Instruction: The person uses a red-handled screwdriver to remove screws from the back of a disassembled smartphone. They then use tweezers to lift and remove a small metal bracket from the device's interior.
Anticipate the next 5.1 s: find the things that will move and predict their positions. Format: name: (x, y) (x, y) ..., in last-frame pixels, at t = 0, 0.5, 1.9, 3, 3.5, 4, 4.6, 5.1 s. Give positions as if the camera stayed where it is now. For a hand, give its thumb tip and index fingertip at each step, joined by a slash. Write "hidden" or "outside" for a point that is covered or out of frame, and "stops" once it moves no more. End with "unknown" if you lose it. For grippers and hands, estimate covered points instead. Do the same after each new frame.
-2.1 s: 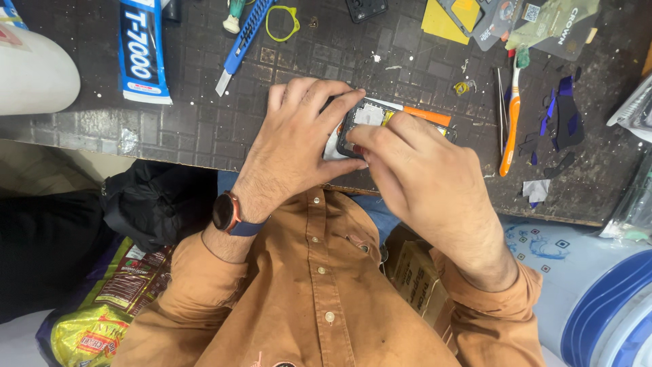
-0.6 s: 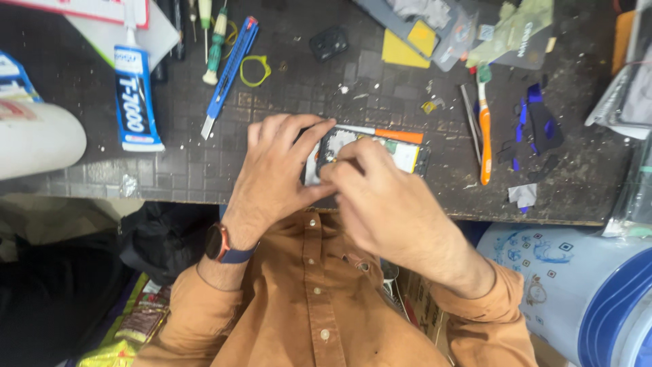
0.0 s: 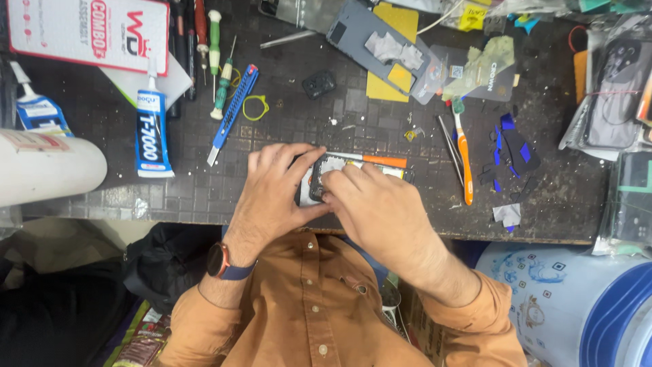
red-handled precision screwdriver: hidden (363, 176) (446, 196) (428, 170) stops
right hand: (330, 203)/(331, 186) (368, 174)/(376, 155) (426, 189)/(484, 189) (414, 165)/(438, 152) (416, 166)/(435, 149) (422, 162)/(436, 160) (434, 171)/(427, 160) (430, 178)/(426, 157)

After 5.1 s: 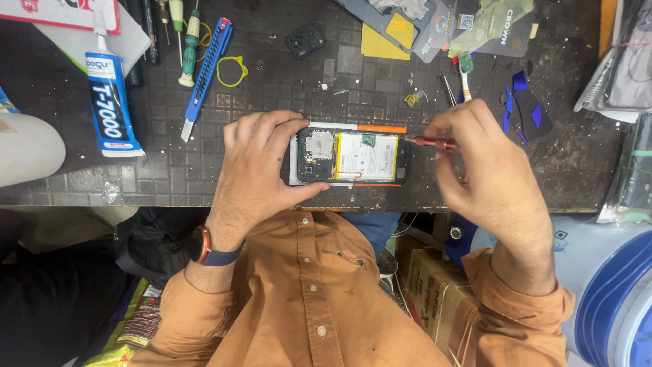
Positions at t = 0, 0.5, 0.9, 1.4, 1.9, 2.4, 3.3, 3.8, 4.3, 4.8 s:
red-handled precision screwdriver: (433, 143) (436, 139) (455, 138) (477, 164) (458, 170) (433, 173) (429, 167) (437, 173) (439, 169) (434, 167)
left hand: (322, 188)/(301, 123) (322, 189)/(301, 124) (323, 191)/(304, 122) (368, 188)/(364, 123) (370, 190)/(372, 124) stops
right hand: (434, 153)/(429, 129) (425, 146)/(445, 119) (455, 140)/(464, 125) (446, 156)/(525, 150) (425, 169)/(500, 159) (416, 168)/(457, 161) (424, 168)/(442, 155) (423, 173)/(445, 160) (435, 176)/(455, 163) (436, 169)/(451, 160)

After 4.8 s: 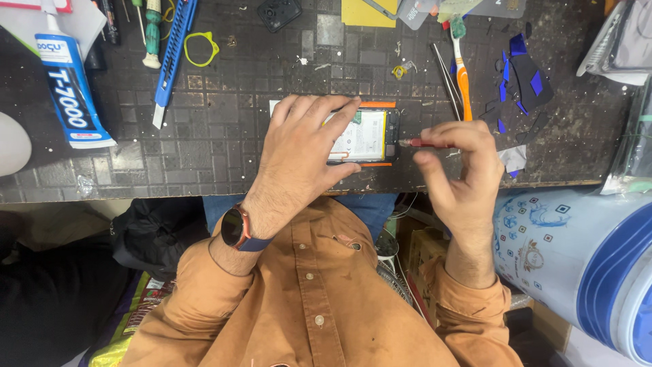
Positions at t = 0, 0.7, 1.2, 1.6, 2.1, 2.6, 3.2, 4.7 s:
red-handled precision screwdriver: (423, 143) (437, 149) (429, 145) (428, 143) (442, 143) (455, 138) (442, 160) (425, 181)
left hand: (353, 170)/(357, 101) (354, 169)/(357, 102) (353, 169)/(357, 103) (353, 168)/(357, 104) (356, 169)/(360, 99) (357, 131)/(360, 125) (301, 68)/(281, 23) (364, 173)/(365, 100)
right hand: (425, 145)/(439, 135) (438, 155)/(444, 135) (424, 158)/(432, 127) (427, 156)/(431, 128) (447, 149)/(461, 126) (458, 139)/(493, 121) (415, 166)/(477, 146) (407, 172)/(427, 161)

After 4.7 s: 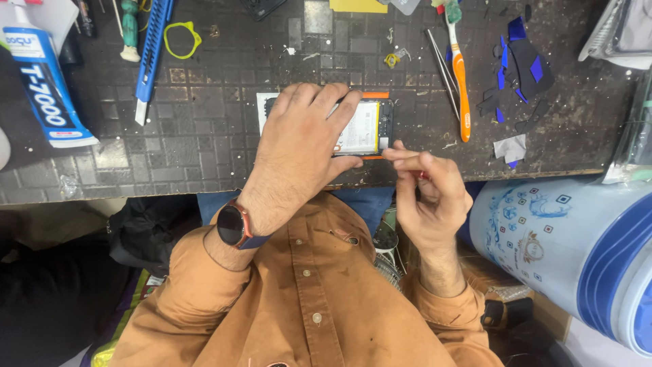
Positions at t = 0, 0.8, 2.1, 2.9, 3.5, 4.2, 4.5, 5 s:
red-handled precision screwdriver: (419, 173) (400, 161) (408, 165) (404, 160) (382, 153) (408, 150) (387, 154) (383, 149)
right hand: (401, 164)/(420, 152) (410, 179)/(411, 170) (406, 168)/(418, 161) (391, 159)/(397, 148) (379, 159)/(392, 155) (390, 155)/(401, 145) (381, 159)/(386, 147) (384, 153)/(390, 146)

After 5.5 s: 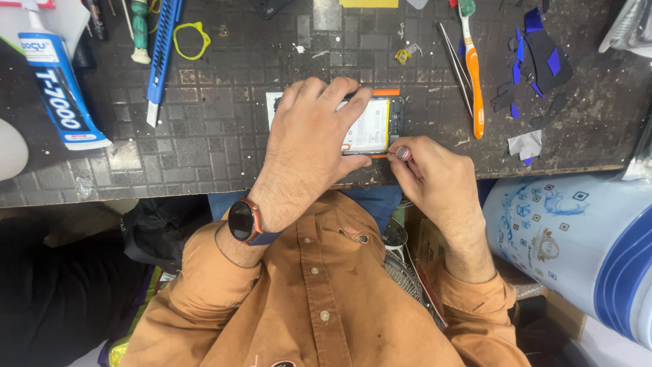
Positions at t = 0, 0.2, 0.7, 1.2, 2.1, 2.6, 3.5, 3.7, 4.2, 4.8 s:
red-handled precision screwdriver: (403, 154) (395, 151) (394, 154) (399, 165) (382, 158) (383, 153) (390, 164) (416, 149) (394, 158) (373, 165)
right hand: (393, 157)/(400, 148) (393, 155)/(400, 144) (396, 154)/(404, 148) (396, 162)/(396, 147) (393, 158)/(406, 158) (398, 154)/(408, 149) (391, 164)/(392, 152) (407, 154)/(410, 142) (396, 160)/(403, 152) (398, 164)/(401, 158)

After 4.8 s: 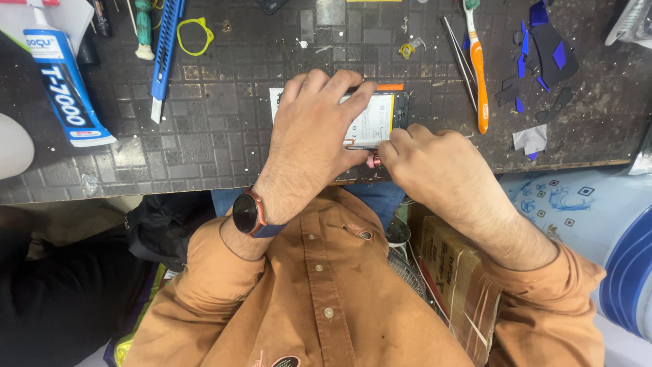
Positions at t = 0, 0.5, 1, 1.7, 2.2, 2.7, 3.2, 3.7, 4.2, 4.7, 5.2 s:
red-handled precision screwdriver: (375, 161) (385, 157) (481, 129) (453, 149) (452, 148) (436, 160) (411, 151) (406, 149) (417, 152) (411, 150) (431, 146)
right hand: (401, 160)/(404, 154) (402, 152)/(408, 146) (468, 133)/(463, 123) (425, 143)/(495, 136) (423, 142)/(487, 134) (409, 146)/(455, 151) (418, 153)/(431, 155) (418, 160)/(412, 146) (430, 158)/(426, 150) (429, 165)/(423, 153) (414, 147)/(421, 129)

